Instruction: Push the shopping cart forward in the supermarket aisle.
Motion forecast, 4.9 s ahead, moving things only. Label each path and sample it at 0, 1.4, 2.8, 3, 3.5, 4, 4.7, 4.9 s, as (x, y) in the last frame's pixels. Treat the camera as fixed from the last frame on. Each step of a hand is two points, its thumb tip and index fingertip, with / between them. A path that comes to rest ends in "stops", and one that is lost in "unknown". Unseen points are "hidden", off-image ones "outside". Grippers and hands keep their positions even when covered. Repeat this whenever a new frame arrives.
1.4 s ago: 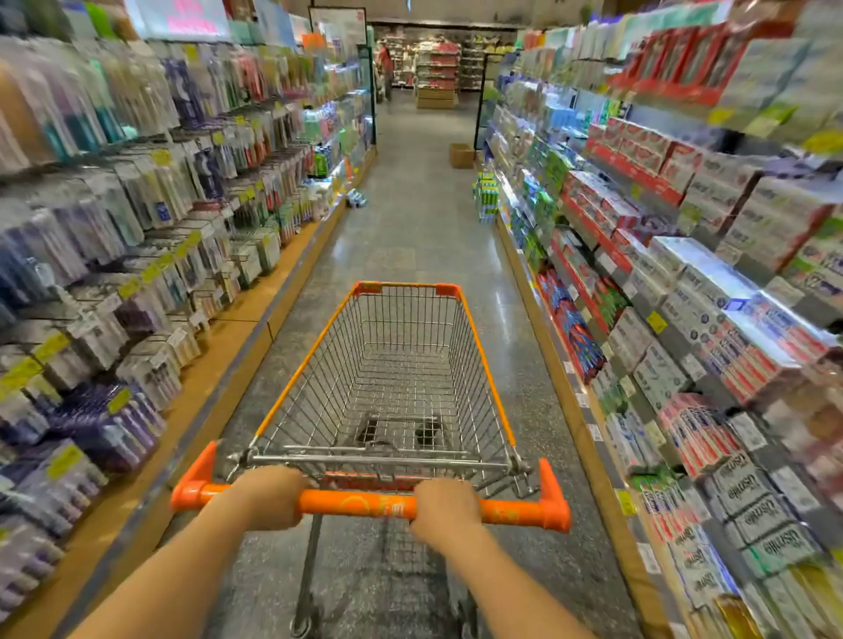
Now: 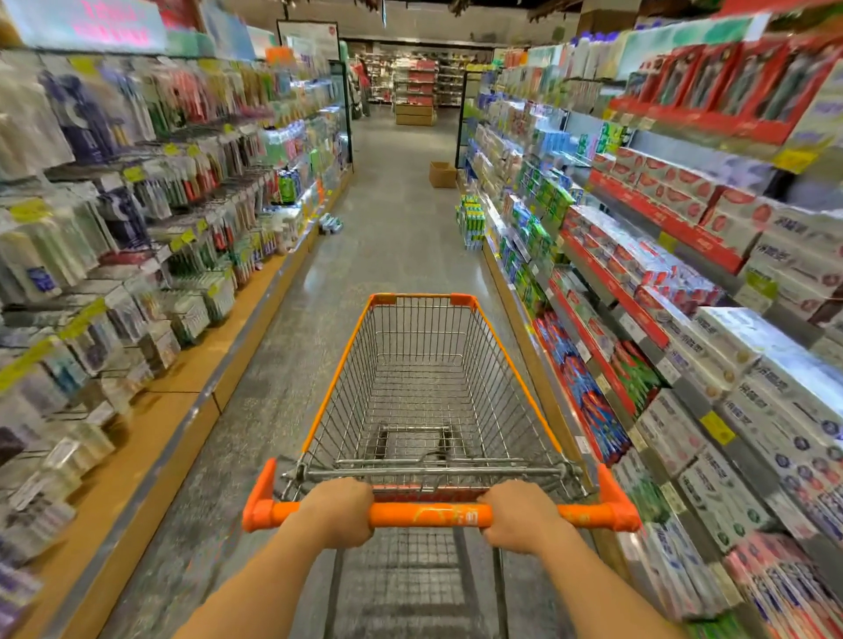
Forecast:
orange-trimmed wire shopping cart: (424, 411) (410, 232) (400, 170) (399, 165) (395, 154) (394, 145) (389, 140) (386, 140)
left hand: (361, 521)/(358, 523) (385, 252)/(384, 251) (384, 175)/(382, 176) (384, 169)/(382, 170) (381, 156)/(380, 157) (381, 148)/(379, 149) (376, 142)/(375, 140) (373, 141)/(372, 142)
right hand: (488, 526)/(493, 528) (435, 251)/(439, 246) (413, 176)/(416, 174) (411, 171)/(414, 170) (405, 156)/(408, 157) (403, 148)/(405, 145) (396, 143)/(398, 143) (393, 142)/(395, 141)

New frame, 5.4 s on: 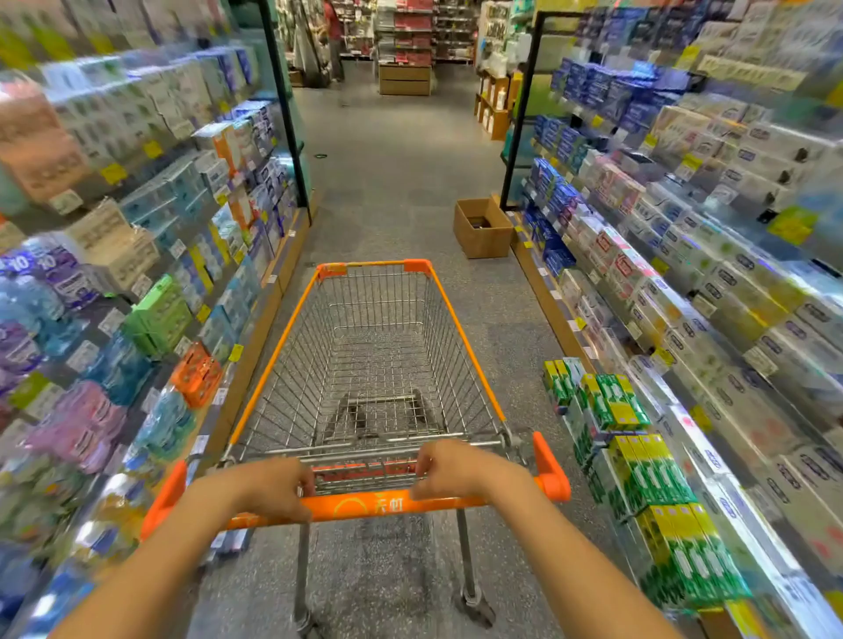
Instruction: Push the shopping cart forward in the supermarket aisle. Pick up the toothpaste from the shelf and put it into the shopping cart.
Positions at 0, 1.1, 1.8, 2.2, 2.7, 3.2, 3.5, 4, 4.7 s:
orange-trimmed wire shopping cart: (373, 393) (390, 421) stops
green and yellow toothpaste box: (664, 556) (664, 556) (664, 556) (672, 546) (678, 557) (687, 530) (661, 533) (654, 532) (703, 535)
green and yellow toothpaste box: (681, 555) (681, 555) (681, 555) (681, 555) (681, 555) (681, 555) (693, 553) (691, 552) (728, 578)
left hand: (310, 510)/(315, 500) outside (681, 521)/(682, 518) (638, 521)/(646, 517) (680, 527)/(679, 517) (708, 532)/(708, 543) (677, 520)/(680, 543) (663, 513)/(673, 534) (723, 526)/(731, 545)
right hand: (411, 493)/(418, 476) outside (732, 553)/(738, 555) (645, 570)/(674, 563) (665, 578)/(685, 559) (713, 538)/(729, 520) (685, 556)/(702, 552) (686, 557)/(709, 555) (744, 581)/(737, 558)

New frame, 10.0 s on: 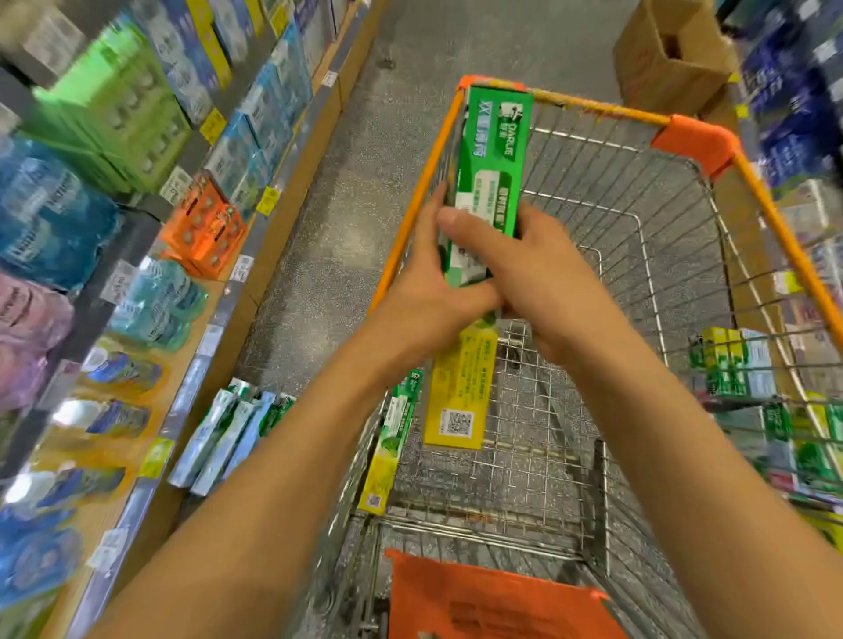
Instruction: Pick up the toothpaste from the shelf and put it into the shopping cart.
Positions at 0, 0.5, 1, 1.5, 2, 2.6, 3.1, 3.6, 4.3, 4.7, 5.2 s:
green and yellow toothpaste box: (477, 270) (434, 441) (415, 448) (415, 447) (504, 570) hidden hidden hidden hidden hidden hidden
left hand: (516, 286)/(462, 197) (541, 283)/(500, 211) (538, 279)/(499, 213) (542, 291)/(508, 216) (671, 333)/(656, 244) unknown
right hand: (439, 211)/(442, 208) (426, 398)/(448, 401) (407, 409)/(440, 404) (424, 430)/(441, 390) outside unknown

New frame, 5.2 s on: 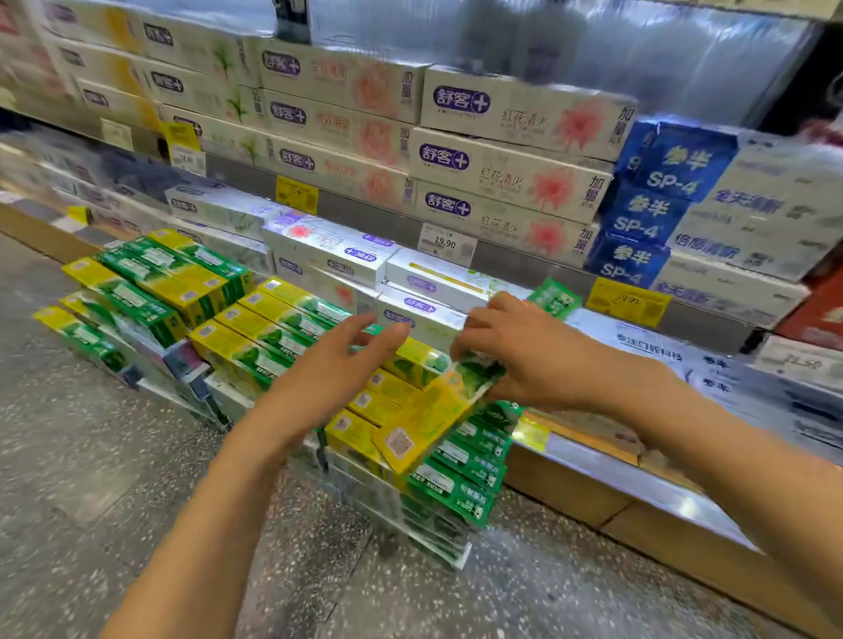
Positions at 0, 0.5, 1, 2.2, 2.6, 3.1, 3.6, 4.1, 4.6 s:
green and yellow toothpaste box: (477, 375) (384, 393) (349, 405) (374, 362) outside hidden hidden hidden hidden
green and yellow toothpaste box: (428, 358) (428, 358) (446, 374) (429, 349) outside hidden hidden hidden hidden
left hand: (402, 319)/(396, 305) (411, 373)/(426, 380) (342, 362)/(387, 384) (349, 322)/(412, 324) outside unknown
right hand: (467, 390)/(444, 352) (425, 324)/(418, 280) (451, 378)/(453, 363) (375, 322)/(375, 300) outside unknown

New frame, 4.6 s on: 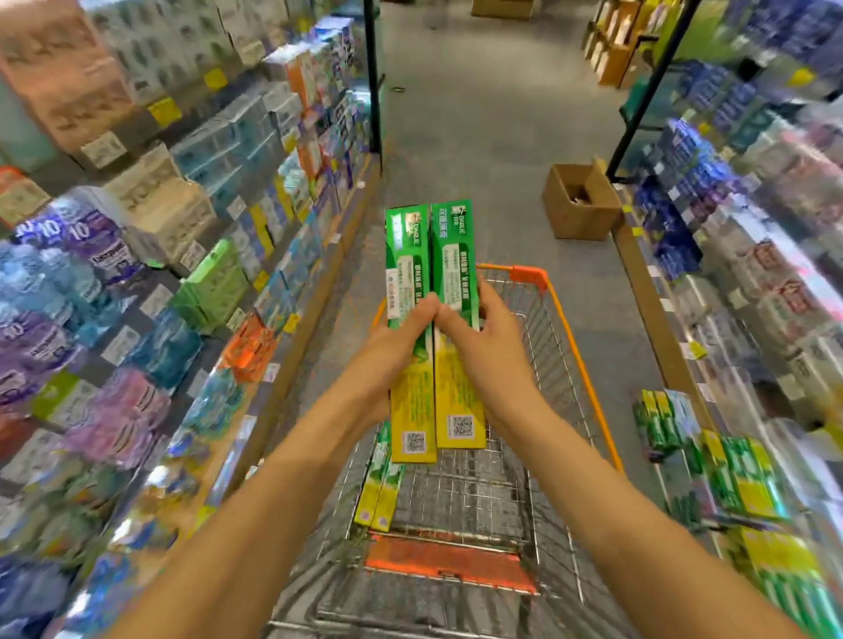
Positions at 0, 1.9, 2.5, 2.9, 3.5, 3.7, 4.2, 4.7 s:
green and yellow toothpaste box: (411, 336) (402, 368) (441, 421) (427, 480) (429, 482) (429, 482) hidden hidden
green and yellow toothpaste box: (457, 325) (409, 483) (409, 483) (409, 483) (409, 483) (409, 483) hidden hidden
left hand: (443, 293)/(433, 308) (418, 354)/(418, 363) (412, 388)/(401, 368) (415, 392)/(405, 377) (449, 361)/(442, 339) (556, 359)/(551, 323) outside outside
right hand: (434, 305)/(441, 272) (416, 424)/(411, 432) (440, 425)/(439, 425) (423, 481)/(434, 486) (510, 371)/(519, 348) (675, 399)/(690, 371) unknown

